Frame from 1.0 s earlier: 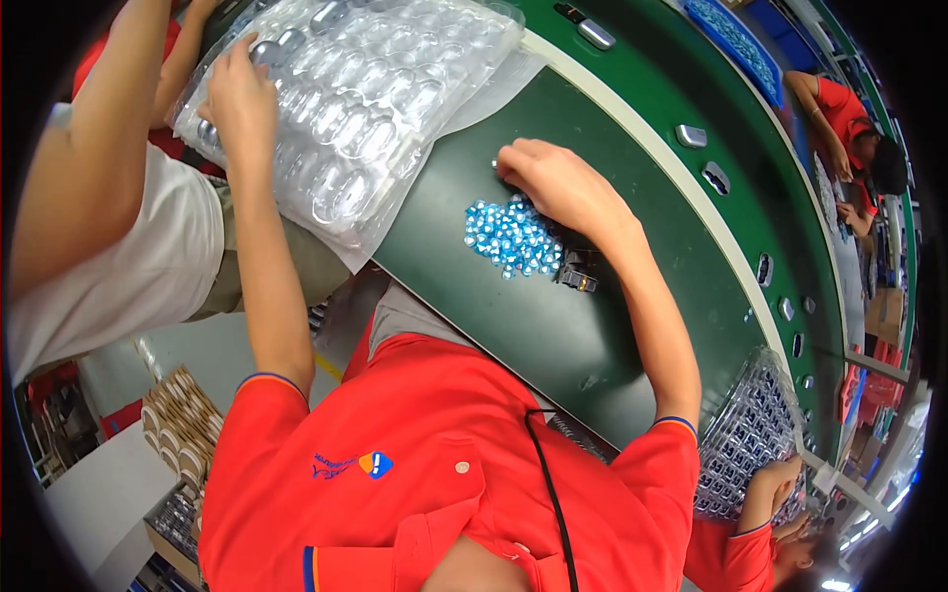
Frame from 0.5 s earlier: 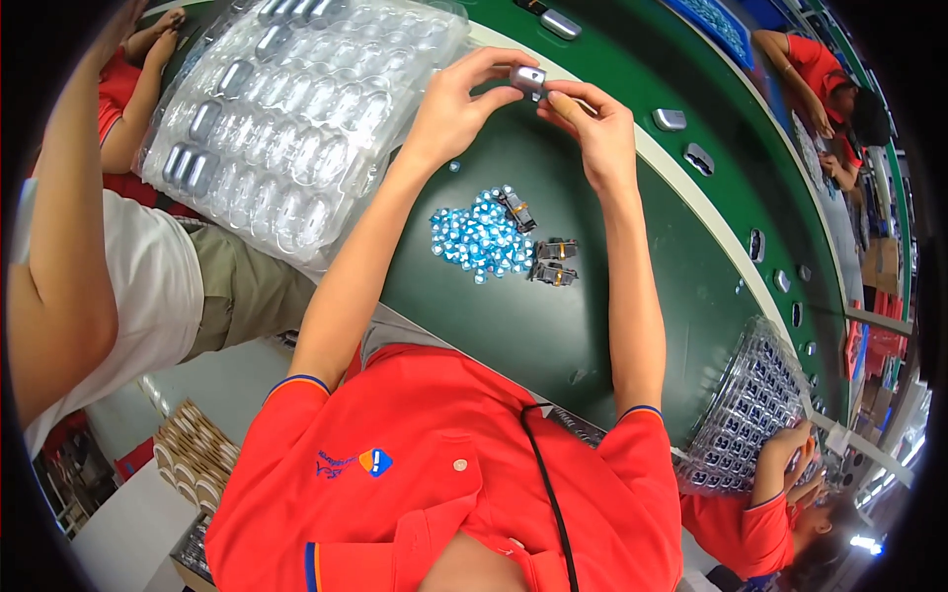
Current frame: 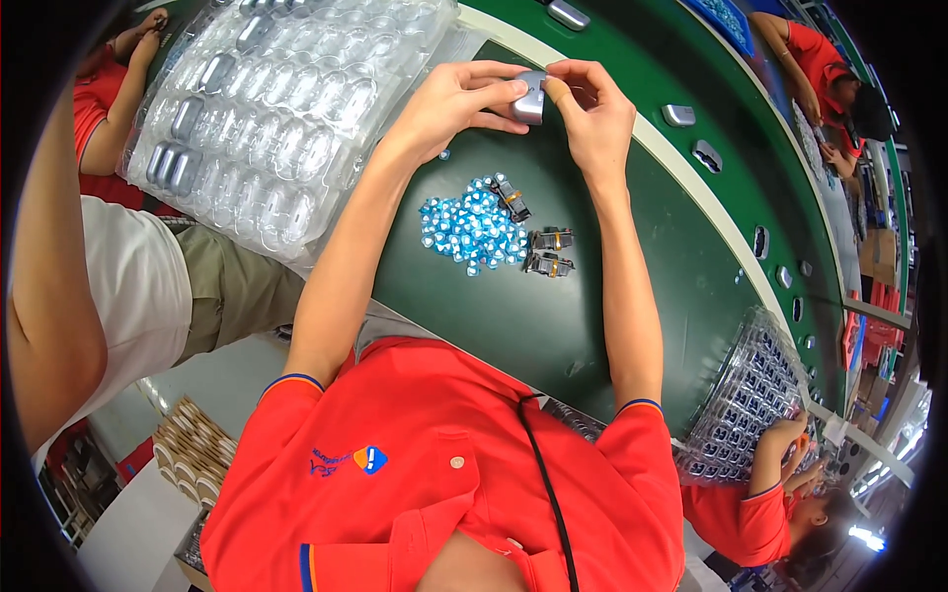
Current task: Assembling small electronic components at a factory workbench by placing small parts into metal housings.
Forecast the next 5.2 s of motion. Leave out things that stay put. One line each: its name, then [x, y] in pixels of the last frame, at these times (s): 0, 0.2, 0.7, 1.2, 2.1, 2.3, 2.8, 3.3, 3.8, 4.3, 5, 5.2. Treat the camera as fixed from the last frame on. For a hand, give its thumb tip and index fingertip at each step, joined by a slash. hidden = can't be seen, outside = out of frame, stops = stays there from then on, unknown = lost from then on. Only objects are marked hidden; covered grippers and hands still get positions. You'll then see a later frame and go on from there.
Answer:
silver metal housing: [529, 96] [527, 99] [576, 116] [730, 215] [600, 78] [577, 38] [540, 73] [566, 126] [570, 139] [545, 168] [590, 97] [616, 142]
black plastic insert: [584, 18] [584, 18] [584, 18] [584, 18] [584, 18] [594, 23] [618, 91] [559, 97] [559, 101] [551, 139] [593, 142] [614, 144]
left hand: [520, 87]/[524, 78] [518, 90]/[522, 82] [546, 105]/[546, 94] [609, 129]/[605, 117] [534, 99]/[549, 69] [523, 77]/[526, 48] [523, 79]/[522, 55] [538, 105]/[536, 77] [542, 108]/[539, 86] [531, 128]/[546, 109] [137, 186]/[126, 167] [157, 192]/[142, 170]
right hand: [550, 79]/[550, 67] [546, 87]/[541, 73] [563, 96]/[556, 85] [634, 134]/[631, 125] [588, 58]/[579, 44] [608, 29]/[611, 21] [617, 96]/[626, 79] [562, 124]/[580, 101] [560, 131]/[578, 110] [564, 139]/[531, 112] [598, 81]/[614, 61] [439, 169]/[426, 152]

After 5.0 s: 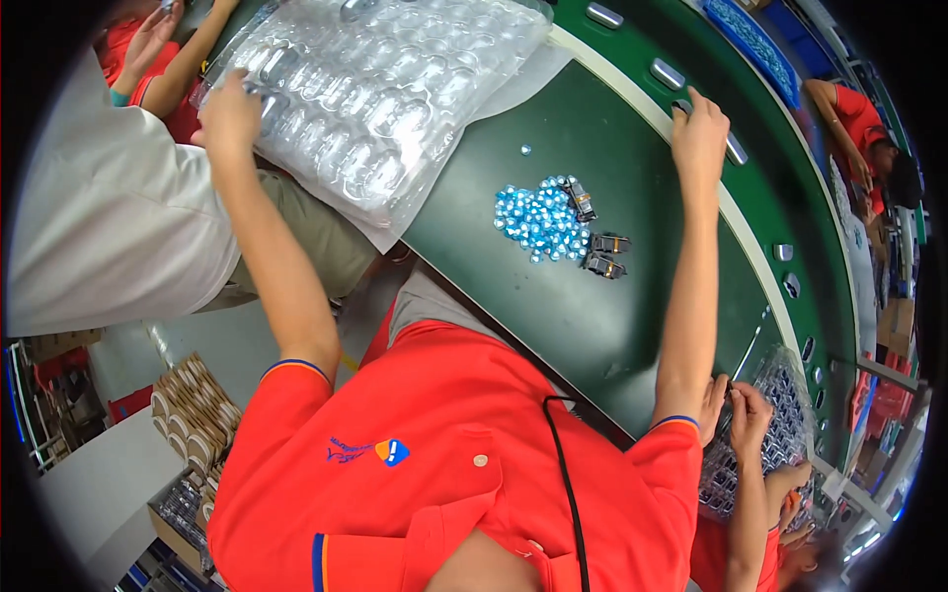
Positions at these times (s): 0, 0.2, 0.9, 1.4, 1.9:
silver metal housing: [683, 108] [715, 127] stops
silver metal housing: [270, 108] [275, 112] [526, 75] [610, 100] [618, 123]
small blue button part: [526, 149] [526, 149] [609, 115] hidden hidden
left hand: [248, 92]/[240, 72] [266, 104]/[254, 81] [535, 80]/[546, 49] [621, 103]/[639, 85] [626, 117]/[648, 111]
right hand: [682, 102]/[694, 88] [558, 140]/[549, 125] [625, 113]/[619, 104] [641, 111]/[638, 100] [636, 117]/[631, 105]

